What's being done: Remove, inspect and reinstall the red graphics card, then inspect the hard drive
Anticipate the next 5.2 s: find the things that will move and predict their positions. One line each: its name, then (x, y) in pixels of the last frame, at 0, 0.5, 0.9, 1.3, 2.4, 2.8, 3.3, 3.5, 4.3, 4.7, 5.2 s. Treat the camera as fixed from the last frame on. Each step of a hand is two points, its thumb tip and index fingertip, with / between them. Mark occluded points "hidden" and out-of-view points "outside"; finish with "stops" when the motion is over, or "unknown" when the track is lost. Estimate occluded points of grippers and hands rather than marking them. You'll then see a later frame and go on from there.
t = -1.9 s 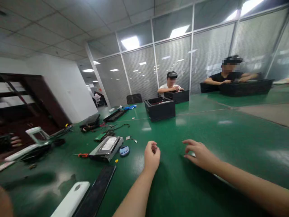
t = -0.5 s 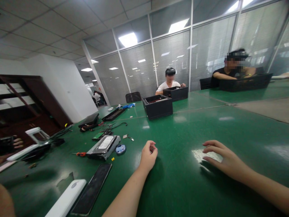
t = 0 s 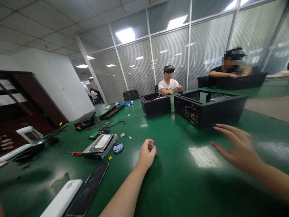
black computer case with yellow-labelled power supply: (209, 108) (218, 115) (234, 153) (236, 190) (236, 190) (236, 190) (211, 167) (189, 147) (156, 105) stops
left hand: (154, 148)/(154, 143) (154, 148)/(154, 143) (152, 145)/(151, 141) (154, 145)/(152, 141) (156, 147)/(156, 144) (156, 146)/(156, 145) (151, 143)/(149, 141) (138, 141)/(136, 140) (146, 143)/(144, 141) (146, 143)/(143, 141) (149, 145)/(147, 142)
right hand: (214, 144)/(215, 129) (210, 117)/(215, 112) (217, 184)/(214, 161) (197, 145)/(190, 135) (186, 130)/(184, 130) (188, 133)/(187, 135) outside/(231, 213) (213, 163)/(180, 134) (211, 156)/(207, 145) (217, 145)/(216, 137) (213, 149)/(211, 139)

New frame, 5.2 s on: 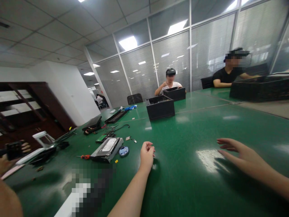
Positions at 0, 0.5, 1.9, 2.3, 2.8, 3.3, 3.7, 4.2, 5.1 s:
black computer case with white-labelled power supply: (175, 93) (175, 93) (246, 185) (251, 178) (251, 178) (251, 178) (251, 178) (191, 128) (166, 106)
left hand: (153, 148)/(152, 145) (154, 148)/(152, 145) (158, 148)/(156, 145) (158, 147)/(156, 145) (159, 148)/(157, 146) (160, 149)/(159, 149) (161, 149)/(159, 149) (159, 150)/(159, 151) (144, 146)/(143, 148)
right hand: (221, 152)/(219, 142) (221, 152)/(219, 140) outside/(211, 155) (213, 150)/(193, 136) (204, 140)/(198, 136) (199, 122)/(197, 123) (200, 126)/(199, 125) unknown

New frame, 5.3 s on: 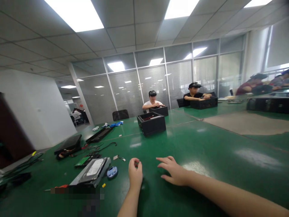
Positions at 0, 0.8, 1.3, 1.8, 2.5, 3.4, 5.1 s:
black computer case with yellow-labelled power supply: (160, 111) (160, 111) (160, 111) (216, 127) (218, 171) (219, 198) hidden
left hand: (140, 162)/(139, 162) (149, 165)/(150, 165) (152, 163)/(152, 167) stops
right hand: (164, 178)/(158, 168) (207, 147)/(205, 144) (208, 145)/(206, 140) (212, 129)/(217, 124) (221, 214)/(211, 185) (193, 160)/(184, 152) unknown

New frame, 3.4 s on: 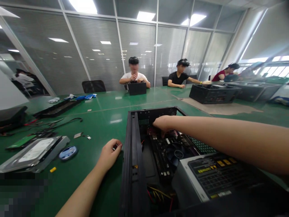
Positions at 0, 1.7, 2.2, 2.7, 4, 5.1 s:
black computer case with yellow-labelled power supply: (181, 169) hidden hidden hidden (126, 107) (179, 165)

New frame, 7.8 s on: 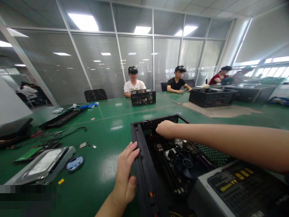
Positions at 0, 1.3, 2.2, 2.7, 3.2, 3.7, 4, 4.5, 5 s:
black computer case with yellow-labelled power supply: (190, 172) (190, 172) (190, 172) (168, 149) (151, 132) (139, 119) stops
red graphics card: (167, 137) (165, 136) (165, 137) (216, 126) (252, 97) (189, 144) (173, 152) (147, 144) (147, 139)
left hand: (134, 178)/(138, 152) (135, 177)/(139, 151) (123, 162)/(140, 153) unknown
right hand: (164, 136)/(162, 135) (163, 135)/(160, 133) (164, 135)/(162, 134) (215, 133)/(206, 127) (251, 106)/(244, 104) (195, 139)/(193, 139) (172, 141)/(169, 144) (168, 136)/(163, 140) (165, 143)/(164, 143)

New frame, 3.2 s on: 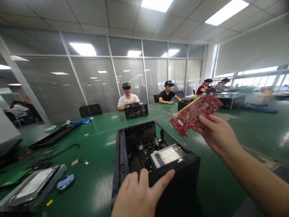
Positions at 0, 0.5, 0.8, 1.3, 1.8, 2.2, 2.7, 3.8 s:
black computer case with yellow-labelled power supply: (138, 142) (130, 133) stops
red graphics card: (196, 113) (171, 152) (156, 160) (137, 155) (137, 151) (137, 150) (137, 150) (155, 158)
right hand: (199, 119)/(198, 117) (176, 146)/(175, 147) (156, 150)/(155, 154) (156, 146)/(153, 150) (153, 153)/(153, 153) (153, 154)/(153, 155) (153, 153)/(154, 155) (162, 145)/(153, 141)

